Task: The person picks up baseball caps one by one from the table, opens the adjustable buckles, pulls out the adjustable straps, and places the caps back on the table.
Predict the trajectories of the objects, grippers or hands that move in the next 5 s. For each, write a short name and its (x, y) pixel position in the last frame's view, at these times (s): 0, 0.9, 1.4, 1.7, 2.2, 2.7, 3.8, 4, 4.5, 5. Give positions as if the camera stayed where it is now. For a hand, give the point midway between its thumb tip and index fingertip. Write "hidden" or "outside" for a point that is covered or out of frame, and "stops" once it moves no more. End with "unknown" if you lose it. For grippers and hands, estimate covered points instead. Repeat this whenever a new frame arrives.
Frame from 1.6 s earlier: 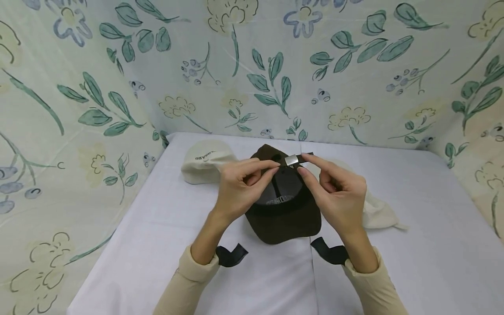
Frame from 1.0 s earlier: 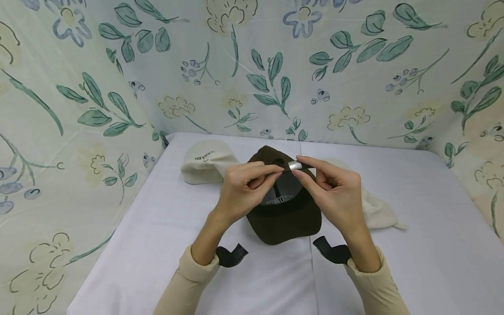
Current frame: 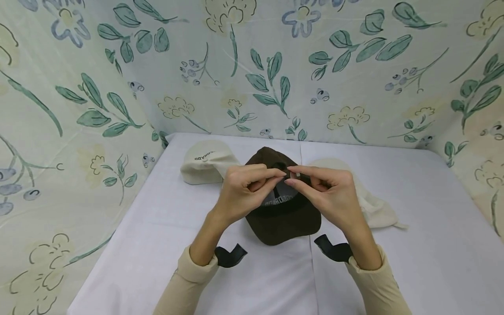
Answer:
left hand: (286, 181) (283, 178) (282, 176) (281, 177) (282, 180) (281, 185) (278, 188) (278, 185) (282, 183) (272, 171)
right hand: (294, 179) (293, 180) (292, 180) (293, 181) (291, 184) (291, 186) (288, 189) (289, 187) (290, 183) (290, 179)

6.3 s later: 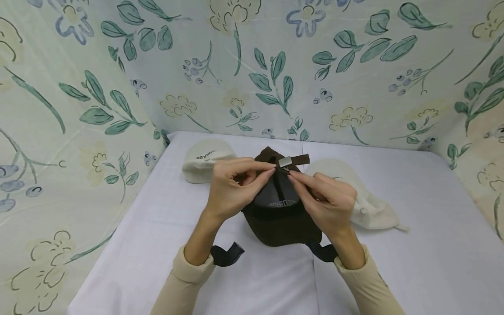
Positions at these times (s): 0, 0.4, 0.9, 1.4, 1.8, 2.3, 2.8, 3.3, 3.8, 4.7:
dark brown baseball cap: (281, 199) (282, 199) (283, 199) (282, 199) (282, 199) (286, 200) stops
left hand: (277, 171) (277, 174) (278, 175) (279, 175) (281, 174) (285, 176) (288, 179) (290, 178) (295, 182) (295, 183)
right hand: (297, 179) (298, 180) (297, 182) (298, 181) (299, 180) (305, 178) (309, 177) (307, 179) (316, 174) (317, 172)

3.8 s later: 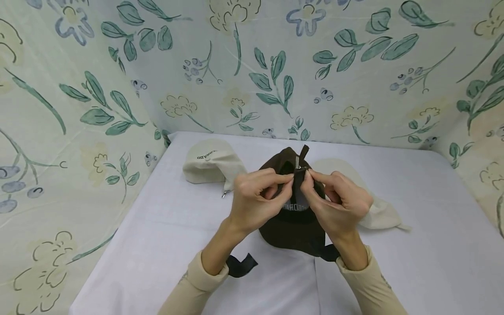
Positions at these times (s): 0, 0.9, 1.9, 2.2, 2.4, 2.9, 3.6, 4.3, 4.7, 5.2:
dark brown baseball cap: (291, 201) (288, 199) (280, 203) (282, 202) stops
left hand: (295, 182) (296, 183) (287, 176) (288, 178) (290, 179) (291, 185) (282, 185) (279, 191) (278, 196) (273, 182)
right hand: (316, 174) (318, 172) (302, 172) (305, 173) (307, 173) (317, 167) (324, 163) (320, 166) (316, 169) (316, 173)

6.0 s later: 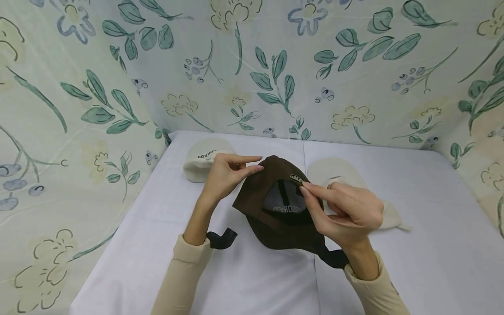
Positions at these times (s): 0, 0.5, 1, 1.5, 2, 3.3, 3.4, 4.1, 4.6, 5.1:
dark brown baseball cap: (280, 203) (281, 204) (273, 198) (286, 213) (288, 213) (286, 210) stops
left hand: (265, 164) (266, 167) (262, 161) (269, 181) (272, 185) (279, 180) (279, 180) (277, 180) stops
right hand: (314, 190) (313, 192) (314, 201) (297, 182) stops

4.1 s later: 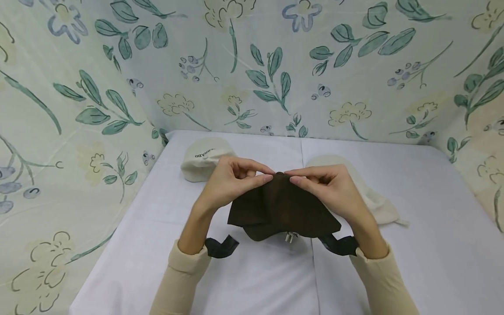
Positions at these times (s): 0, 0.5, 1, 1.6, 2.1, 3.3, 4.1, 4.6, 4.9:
dark brown baseball cap: (283, 207) (282, 209) (281, 208) (282, 209) (278, 191) (278, 163) (272, 172) stops
left hand: (274, 178) (274, 178) (271, 178) (276, 175) (274, 157) (273, 146) (268, 177) (266, 181) (275, 181)
right hand: (295, 179) (296, 182) (294, 181) (296, 178) (291, 160) (288, 147) (282, 180) (285, 188) (300, 192)

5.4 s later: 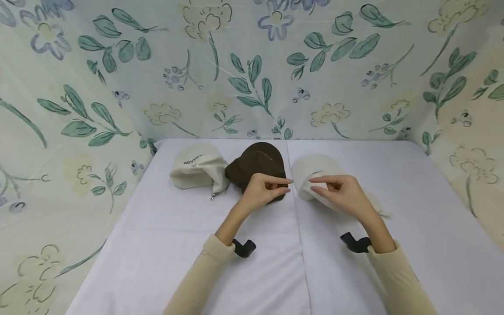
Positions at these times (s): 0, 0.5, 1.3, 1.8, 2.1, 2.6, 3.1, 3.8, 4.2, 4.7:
white baseball cap: (326, 181) (326, 181) (346, 187) (344, 186) (344, 184) (343, 183) (334, 196) (286, 190) (276, 190) (272, 189)
left hand: (295, 187) (327, 193) (342, 198) (342, 198) (342, 197) (342, 192) (327, 180) (278, 173) (266, 173) (263, 172)
right hand: (315, 187) (346, 195) (361, 203) (359, 203) (360, 200) (362, 196) (353, 182) (301, 188) (299, 187) (303, 180)

